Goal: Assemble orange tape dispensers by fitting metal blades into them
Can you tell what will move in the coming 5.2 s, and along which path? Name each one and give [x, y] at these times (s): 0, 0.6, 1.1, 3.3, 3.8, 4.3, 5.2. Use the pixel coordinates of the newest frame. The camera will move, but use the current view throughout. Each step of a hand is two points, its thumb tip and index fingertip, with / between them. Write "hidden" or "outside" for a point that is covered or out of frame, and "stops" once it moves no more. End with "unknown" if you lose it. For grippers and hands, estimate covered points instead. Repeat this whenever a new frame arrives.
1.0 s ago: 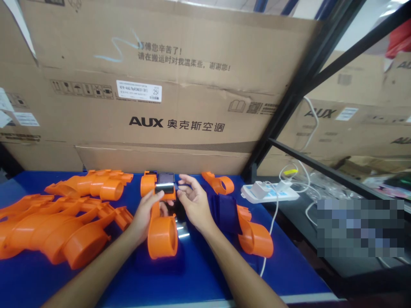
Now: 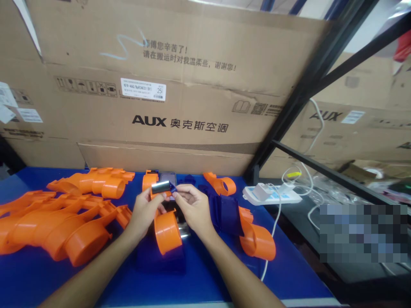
orange tape dispenser: [166, 225] [164, 226] [162, 236] [157, 226] [162, 241] [164, 229] [168, 207]
small blue side plate: [173, 188] [171, 189] [178, 192] [158, 189] [171, 203] [165, 198] [154, 187]
curved blue handle cover: hidden hidden hidden [200, 210] [187, 212] [172, 196] [175, 190]
left hand: [167, 193]/[165, 191] [164, 191]/[165, 192] [172, 197]/[170, 181] [157, 186]/[169, 183] [172, 199]/[179, 195] unknown
right hand: [173, 193]/[175, 190] [173, 197]/[167, 186] [182, 188]/[177, 178] [200, 189]/[199, 190] [181, 189]/[180, 189] [166, 205]/[161, 183] [175, 198]/[170, 184]

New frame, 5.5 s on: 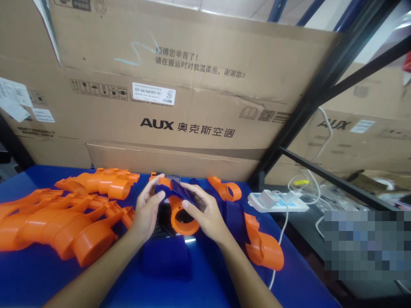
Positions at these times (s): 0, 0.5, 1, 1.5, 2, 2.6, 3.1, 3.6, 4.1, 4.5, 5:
orange tape dispenser: [178, 210] [171, 196] [167, 194] [167, 194] [165, 195] [185, 197] [176, 195] [128, 179] [138, 188] [137, 192] [137, 192]
small blue side plate: [162, 192] hidden hidden hidden hidden [187, 171] [173, 166] [142, 163] hidden hidden hidden
curved blue handle cover: [184, 193] [180, 200] [178, 201] [178, 202] [178, 202] [198, 185] [186, 193] hidden hidden hidden hidden
left hand: [164, 190]/[161, 176] [170, 195]/[162, 179] [168, 192]/[156, 183] [170, 192]/[157, 183] [168, 191]/[155, 184] [188, 212]/[185, 188] [173, 194]/[171, 184] [132, 171]/[126, 164] [147, 178]/[136, 181] [136, 173]/[125, 172] [125, 182]/[124, 175]
right hand: [182, 201]/[180, 183] [179, 209]/[179, 186] [178, 208]/[178, 187] [177, 209]/[176, 187] [176, 210]/[176, 187] [197, 188]/[190, 178] [201, 188]/[185, 181] [207, 187]/[189, 184] [209, 188]/[188, 186] stops

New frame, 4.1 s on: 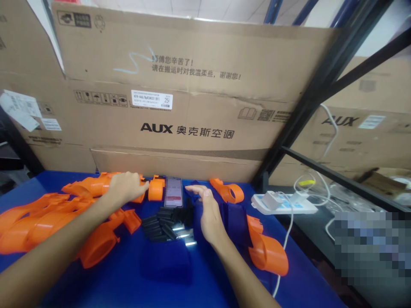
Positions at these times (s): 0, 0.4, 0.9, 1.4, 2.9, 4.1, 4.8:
orange tape dispenser: [118, 192] [118, 192] [115, 190] [125, 174] hidden [159, 210] [162, 222]
metal blade: hidden hidden hidden hidden [177, 232] [177, 232] [190, 192]
left hand: [147, 181]/[137, 185] [137, 177]/[127, 176] [127, 185]/[126, 179] [133, 169]/[129, 162] unknown
right hand: [207, 190]/[187, 188] [208, 190]/[187, 188] [206, 190]/[185, 190] [203, 189]/[185, 190] [183, 232]/[183, 228] [186, 231]/[185, 233] [191, 193]/[187, 188]

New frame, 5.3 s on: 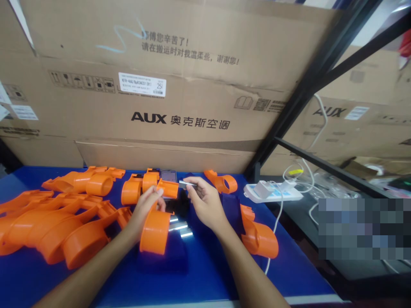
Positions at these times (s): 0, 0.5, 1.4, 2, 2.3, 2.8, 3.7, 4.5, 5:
orange tape dispenser: [157, 222] [163, 227] [160, 221] [156, 213] [157, 216] [168, 228] [171, 230] [151, 213] [153, 214]
metal blade: [187, 184] [182, 187] [168, 182] [158, 176] [161, 177] [171, 184] [173, 187] [156, 176] [158, 177]
black plastic roller: hidden hidden hidden hidden [178, 203] [180, 190] [175, 193] [157, 180] [158, 180]
left hand: [163, 188]/[160, 203] [167, 191]/[169, 197] [164, 188]/[166, 206] [155, 183]/[156, 191] [157, 185]/[157, 192] [173, 197]/[170, 193] [176, 200]/[175, 195] [152, 184]/[159, 193] [155, 186]/[160, 194]
right hand: [187, 185]/[183, 182] [184, 188]/[180, 185] [178, 193]/[172, 182] [176, 208]/[176, 188] [179, 209]/[175, 191] [177, 190]/[182, 183] [182, 186]/[185, 189] [194, 185]/[196, 177] [188, 193]/[192, 189]

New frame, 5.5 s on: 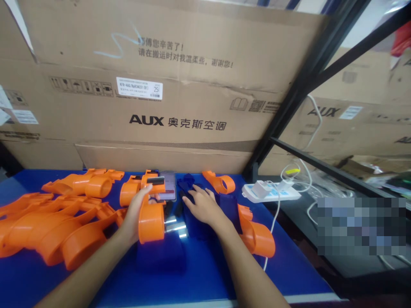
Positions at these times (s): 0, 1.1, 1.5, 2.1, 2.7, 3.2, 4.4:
orange tape dispenser: [152, 215] [156, 227] [161, 231] [165, 236] [164, 233] [159, 233] [157, 236]
metal blade: [156, 178] [163, 184] [161, 188] [161, 191] [158, 188] [161, 188] [161, 191]
black plastic roller: [156, 181] [163, 189] [161, 192] [162, 195] [159, 193] [160, 193] [161, 196]
small blue side plate: [190, 196] [180, 189] [180, 188] [174, 198] [171, 193] [172, 196] [171, 198]
left hand: [153, 184]/[156, 195] [163, 191]/[165, 197] [166, 194]/[165, 194] [170, 197]/[168, 193] [166, 196]/[164, 194] [167, 197]/[165, 192] [167, 201]/[167, 195]
right hand: [185, 196]/[187, 192] [183, 186]/[181, 183] [179, 188]/[180, 181] [174, 198]/[176, 196] [174, 197]/[174, 197] [173, 201]/[175, 205] [169, 204]/[174, 208]

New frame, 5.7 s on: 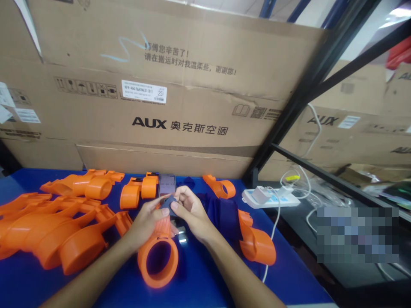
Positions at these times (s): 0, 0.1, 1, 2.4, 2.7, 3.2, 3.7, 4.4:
orange tape dispenser: [159, 249] [157, 247] [153, 234] [167, 233] [178, 211] [180, 209] [164, 198] [155, 199]
small blue side plate: [169, 204] [167, 205] [154, 192] [154, 195] [154, 196] [155, 195] hidden hidden
curved blue handle cover: hidden hidden [199, 221] [173, 196] [181, 191] [179, 193] [180, 199] [170, 207]
left hand: [172, 206]/[174, 194] [171, 205]/[174, 194] [156, 189]/[169, 190] [160, 194]/[169, 185] [158, 195]/[158, 185] [160, 196]/[158, 182] [158, 201]/[155, 182] [159, 195]/[152, 186]
right hand: [172, 203]/[176, 196] [170, 203]/[176, 197] [190, 208]/[190, 204] [175, 201]/[168, 187] [189, 196]/[182, 186] [183, 198]/[177, 190] [181, 208]/[180, 184] [173, 217]/[173, 191]

